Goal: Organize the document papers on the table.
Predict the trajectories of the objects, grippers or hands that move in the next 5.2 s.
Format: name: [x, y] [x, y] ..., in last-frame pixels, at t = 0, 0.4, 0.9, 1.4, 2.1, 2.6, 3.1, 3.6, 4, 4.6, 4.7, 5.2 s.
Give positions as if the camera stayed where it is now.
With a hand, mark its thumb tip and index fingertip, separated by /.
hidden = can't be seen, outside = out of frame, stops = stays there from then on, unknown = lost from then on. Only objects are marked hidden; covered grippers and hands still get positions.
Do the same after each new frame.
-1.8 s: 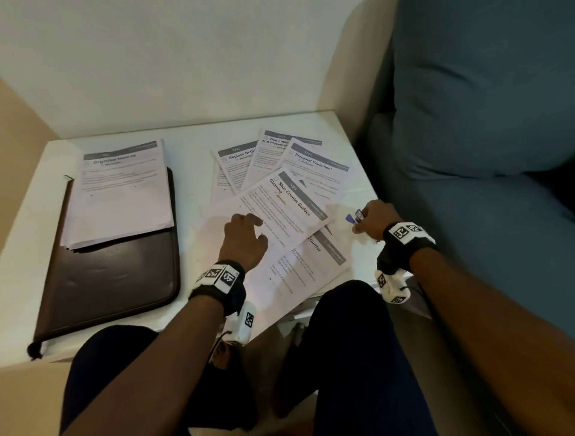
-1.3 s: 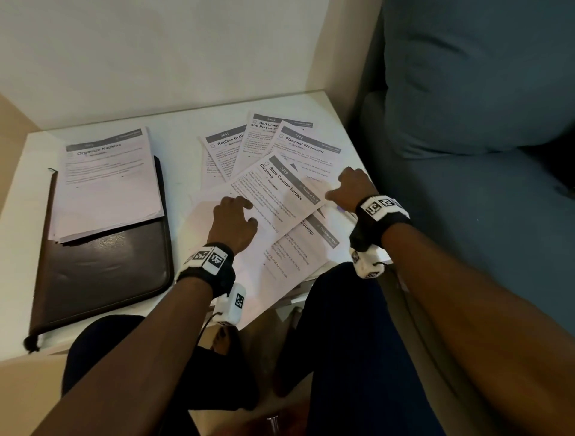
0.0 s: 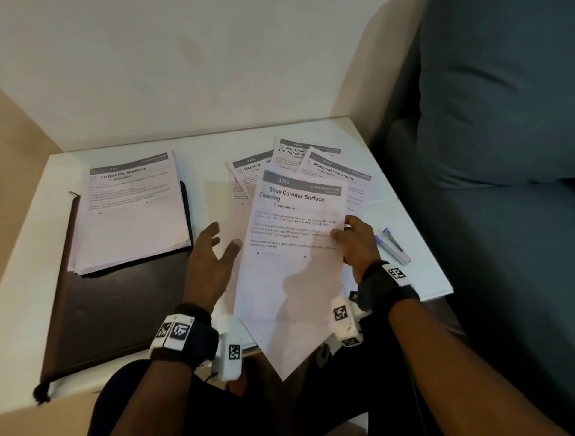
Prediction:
Shoe Counter Surface Cleaning sheet: [292, 245] [279, 249] [269, 250] [242, 247] [255, 249] [261, 248] [248, 249] [251, 250] [256, 247] [237, 241] [229, 231] [208, 217]
Bathroom Counter Cleaning sheet: [289, 351] [289, 351] [289, 351] [312, 291] [312, 265] [308, 259] [303, 264] [302, 249] [312, 221] [272, 215] [258, 228] [240, 232]
left hand: [238, 240]/[220, 223] [234, 231]/[242, 222] [225, 250]/[229, 236] [203, 252]/[204, 239] [213, 245]/[216, 232] [211, 244]/[214, 231] [198, 245]/[200, 234] [200, 244]/[202, 233] [202, 243]/[204, 231] [207, 238]/[211, 226] [210, 232]/[214, 222] [212, 233]/[213, 220]
right hand: [335, 234]/[330, 224] [308, 227]/[304, 220] [321, 227]/[319, 222] [332, 265]/[352, 238] [323, 238]/[346, 209] [336, 222]/[341, 210] [328, 230]/[339, 223] [325, 229]/[340, 220] [361, 193]/[359, 193] [342, 171]/[339, 169] [319, 187]/[316, 184] [293, 190]/[293, 188]

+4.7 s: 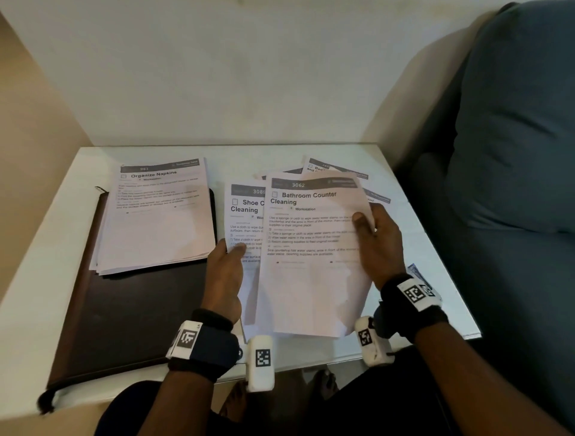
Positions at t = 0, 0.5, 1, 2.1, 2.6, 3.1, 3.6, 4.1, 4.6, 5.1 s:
Shoe Counter Surface Cleaning sheet: [245, 243] [227, 226] hidden hidden hidden hidden hidden hidden hidden hidden
Bathroom Counter Cleaning sheet: [313, 253] [287, 254] [248, 247] [256, 259] [262, 260] [278, 260] [284, 278] [281, 286] stops
Bedside Table Cleaning sheet: hidden hidden [323, 252] [334, 245] [311, 204] [333, 241] [296, 388] stops
left hand: [242, 246]/[247, 236] [244, 247]/[246, 234] [210, 247]/[212, 238] [219, 245]/[224, 239] [224, 250]/[234, 245] [239, 253]/[240, 247] [238, 267]/[243, 256] [237, 276]/[246, 266] stops
right hand: [360, 213]/[356, 210] [334, 214]/[331, 212] [339, 264]/[365, 250] [370, 197]/[365, 200] [303, 199]/[305, 219] [320, 200]/[316, 209] [339, 225]/[320, 233] [301, 288]/[323, 258] [304, 288]/[329, 272] [306, 289]/[319, 281]

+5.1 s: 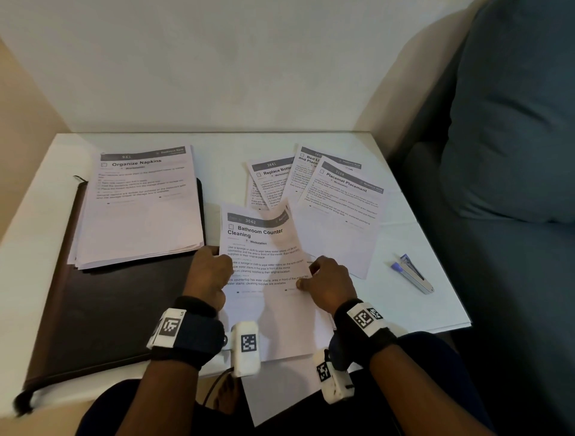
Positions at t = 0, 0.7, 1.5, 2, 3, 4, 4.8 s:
Bathroom Counter Cleaning sheet: [270, 280] [283, 203] [287, 220] [289, 227] [270, 246] [278, 250] [272, 256]
Placemat Placement sheet: [338, 216] [338, 216] [338, 216] [338, 216] [341, 216] [368, 169] [375, 167]
left hand: [227, 267]/[233, 258] [240, 217]/[224, 184] [244, 217]/[245, 203] [249, 218]/[251, 205] [236, 231]/[239, 223] [236, 230]/[242, 207] [233, 231]/[231, 216]
right hand: [297, 281]/[311, 273] [320, 221]/[323, 194] [318, 226]/[315, 213] [319, 235]/[315, 224] [345, 226]/[378, 219] [395, 181]/[395, 178] [402, 184]/[402, 178]

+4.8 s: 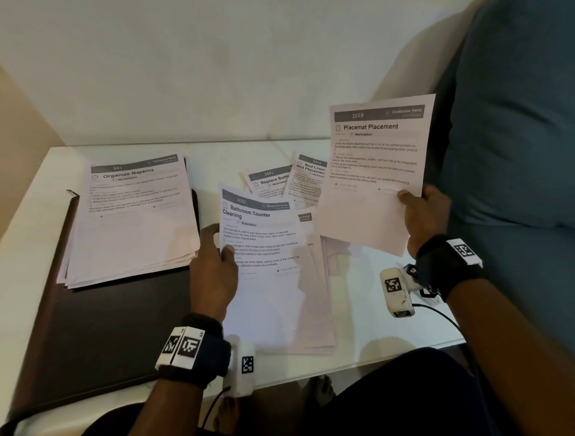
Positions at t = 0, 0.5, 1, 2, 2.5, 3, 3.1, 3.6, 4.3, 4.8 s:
Bathroom Counter Cleaning sheet: [270, 270] [273, 292] [276, 289] [279, 283] [280, 285] [282, 285] [282, 284] [277, 283] [279, 294] [281, 291]
Placemat Placement sheet: [375, 175] [399, 151] [297, 207] [325, 245] stops
Bed Linen Organization sheet: [306, 182] [306, 182] [306, 182] [306, 182] [321, 196] [326, 198] [325, 199] [380, 156] [425, 154] [324, 214]
left hand: [229, 245]/[226, 229] [220, 263]/[224, 251] [222, 262]/[227, 250] [234, 265]/[229, 250] [234, 272]/[232, 240] [235, 275]/[243, 257] [234, 275]/[241, 258] [231, 270]/[228, 240] [229, 268]/[241, 259] [227, 263]/[236, 263]
right hand: [403, 192]/[403, 185] [415, 182]/[417, 176] [334, 261]/[327, 255] [330, 280]/[321, 271] [339, 212]/[369, 210] [339, 216]/[364, 215] [342, 216]/[358, 218] [411, 183]/[415, 170] [420, 203]/[428, 189] [353, 243]/[350, 228]

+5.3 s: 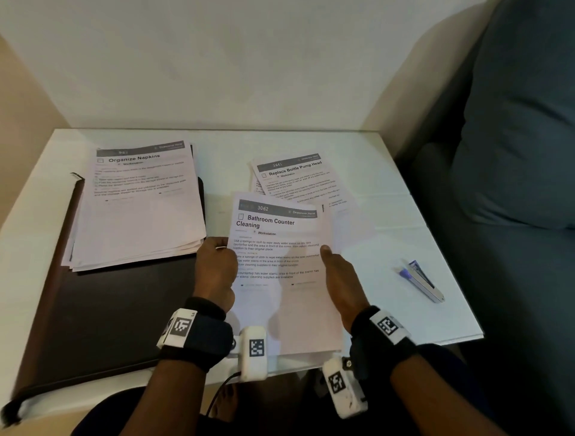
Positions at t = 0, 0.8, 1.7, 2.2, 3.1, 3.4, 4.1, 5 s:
Bathroom Counter Cleaning sheet: [283, 271] [278, 279] [277, 272] [273, 262] [257, 250] [249, 249] [267, 246] [280, 227]
Bed Linen Organization sheet: [312, 207] [277, 208] hidden hidden hidden hidden hidden hidden
Replace Bottle Pump Head sheet: [304, 189] [308, 191] [396, 179] [315, 187] hidden hidden hidden hidden
Place Eggs into Egg Holder sheet: [256, 183] [256, 183] [256, 183] [256, 183] [256, 183] [298, 214] [326, 219] hidden
left hand: [229, 257]/[234, 242] [241, 261]/[244, 247] [242, 259]/[245, 244] [238, 252]/[239, 240] [223, 247]/[226, 234] [220, 246]/[225, 233] [223, 242]/[229, 226] [226, 227]/[226, 210]
right hand: [324, 244]/[312, 259] [333, 216]/[362, 202] [408, 217]/[415, 203] [333, 243]/[331, 235] [325, 221]/[338, 238] [307, 236]/[340, 226] [327, 250]/[341, 238] [345, 233]/[326, 226]

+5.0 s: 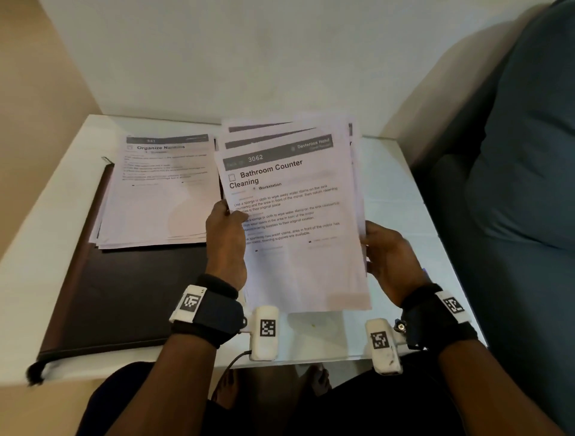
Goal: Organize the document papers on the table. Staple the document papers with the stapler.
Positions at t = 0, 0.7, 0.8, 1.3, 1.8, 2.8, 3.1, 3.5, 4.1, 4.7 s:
small blue and silver stapler: [432, 290] [432, 290] [432, 290] [432, 290] [432, 290] [432, 290] [432, 290] [432, 290] [429, 289] [467, 247]
Bathroom Counter Cleaning sheet: [296, 223] [330, 227] [336, 229] [349, 225] [339, 223] [351, 221] [360, 237] [368, 254] [334, 278] [331, 315]
left hand: [245, 218]/[246, 203] [285, 224]/[247, 185] [286, 214]/[269, 187] [297, 220]/[287, 207] [290, 227]/[285, 214] [299, 220]/[292, 214] [314, 193]/[309, 191] [329, 189]/[324, 191] [333, 221]/[331, 226] [362, 235]/[339, 255]
right hand: [359, 233]/[341, 225] [359, 249]/[363, 224] [360, 251]/[368, 230] [367, 250]/[383, 224] [360, 257]/[367, 242] [368, 261]/[370, 249] [369, 280]/[377, 263] [407, 279]/[395, 268] [415, 290]/[433, 282] [459, 252]/[443, 240]

